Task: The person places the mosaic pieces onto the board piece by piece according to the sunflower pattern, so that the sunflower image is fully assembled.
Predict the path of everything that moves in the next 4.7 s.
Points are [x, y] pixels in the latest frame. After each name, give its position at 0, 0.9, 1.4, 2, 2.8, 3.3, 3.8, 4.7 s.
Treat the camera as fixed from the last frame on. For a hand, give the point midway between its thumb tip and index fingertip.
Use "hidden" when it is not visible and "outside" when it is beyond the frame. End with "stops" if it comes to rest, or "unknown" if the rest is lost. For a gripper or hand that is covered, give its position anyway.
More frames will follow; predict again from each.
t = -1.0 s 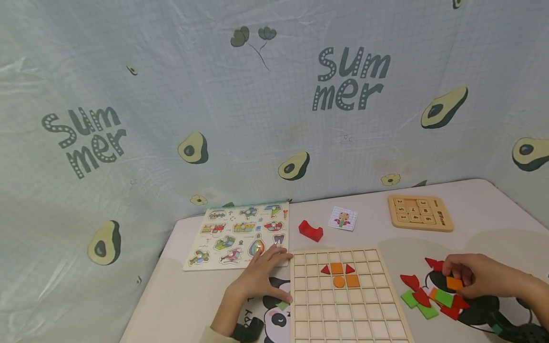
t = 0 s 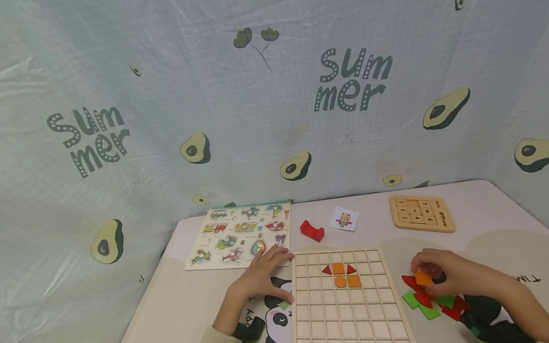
orange square tile: [424, 279] [366, 277] [342, 282] [328, 283] stops
right hand: [414, 283] [355, 279] [334, 285] [323, 287] [327, 285] [348, 281] [377, 274] [427, 298]

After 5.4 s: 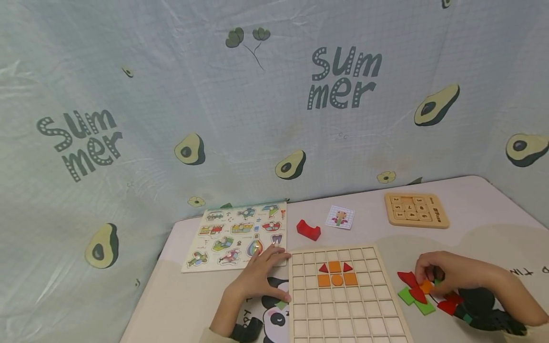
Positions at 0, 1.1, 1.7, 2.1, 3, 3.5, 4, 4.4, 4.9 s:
orange square tile: [427, 287] [409, 278] [378, 287] [362, 292] [342, 294] stops
right hand: [421, 289] [402, 282] [371, 293] [357, 296] [336, 299] [336, 297] [359, 281] [382, 268] [398, 276]

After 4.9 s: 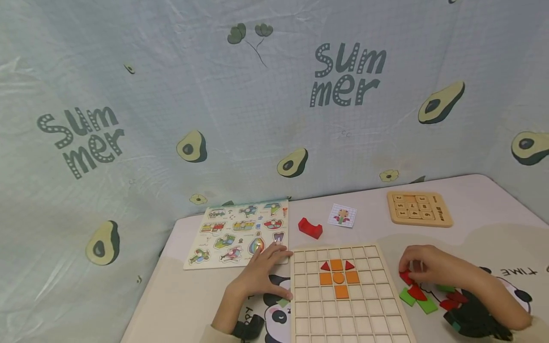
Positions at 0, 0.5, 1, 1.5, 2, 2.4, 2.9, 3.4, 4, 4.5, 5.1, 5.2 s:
red triangle tile: hidden hidden [434, 257] [434, 255] [419, 255] [397, 260] [378, 277] [365, 290] [358, 288] stops
right hand: [400, 275] [402, 275] [417, 264] [420, 260] [408, 260] [385, 267] [370, 284] [358, 298] [352, 294] [349, 293] [365, 284] [370, 282]

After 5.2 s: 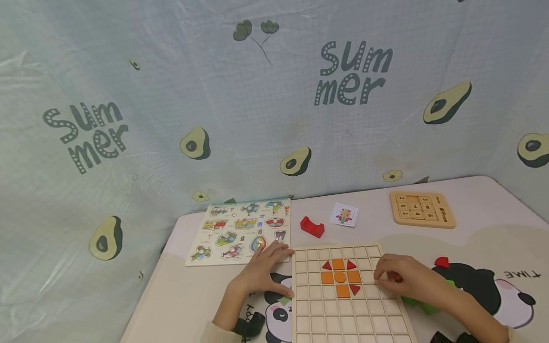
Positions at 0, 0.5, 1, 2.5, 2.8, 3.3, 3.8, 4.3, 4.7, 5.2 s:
red triangle tile: [418, 293] [418, 293] [419, 293] [403, 283] [392, 284] [370, 286] [349, 288] [331, 290] stops
right hand: [372, 283] [398, 281] [412, 286] [396, 287] [384, 288] [363, 291] [341, 292] [324, 295] stops

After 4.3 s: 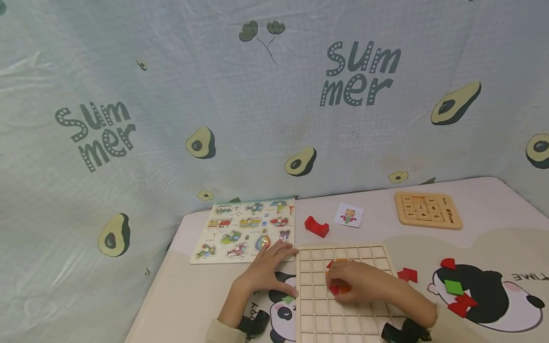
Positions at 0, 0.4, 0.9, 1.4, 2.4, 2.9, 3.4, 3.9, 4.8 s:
right hand: [329, 294] [328, 295] [329, 295] [329, 294] [329, 292] [347, 287] [375, 281] [404, 291] [407, 292]

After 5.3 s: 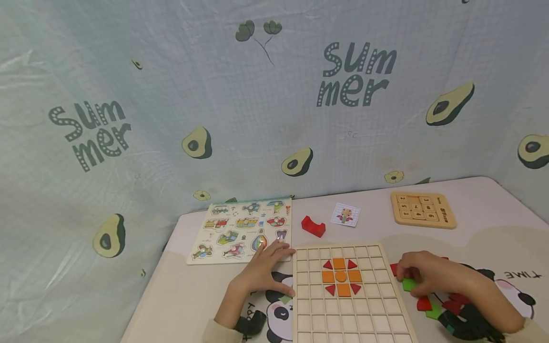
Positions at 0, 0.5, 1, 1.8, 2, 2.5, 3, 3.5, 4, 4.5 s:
green square tile: [409, 285] [413, 285] [408, 280] [371, 301] [364, 307] [349, 307] stops
right hand: [400, 289] [404, 289] [399, 286] [364, 308] [357, 314] [347, 315] [345, 312] [344, 309] [361, 289] [381, 272]

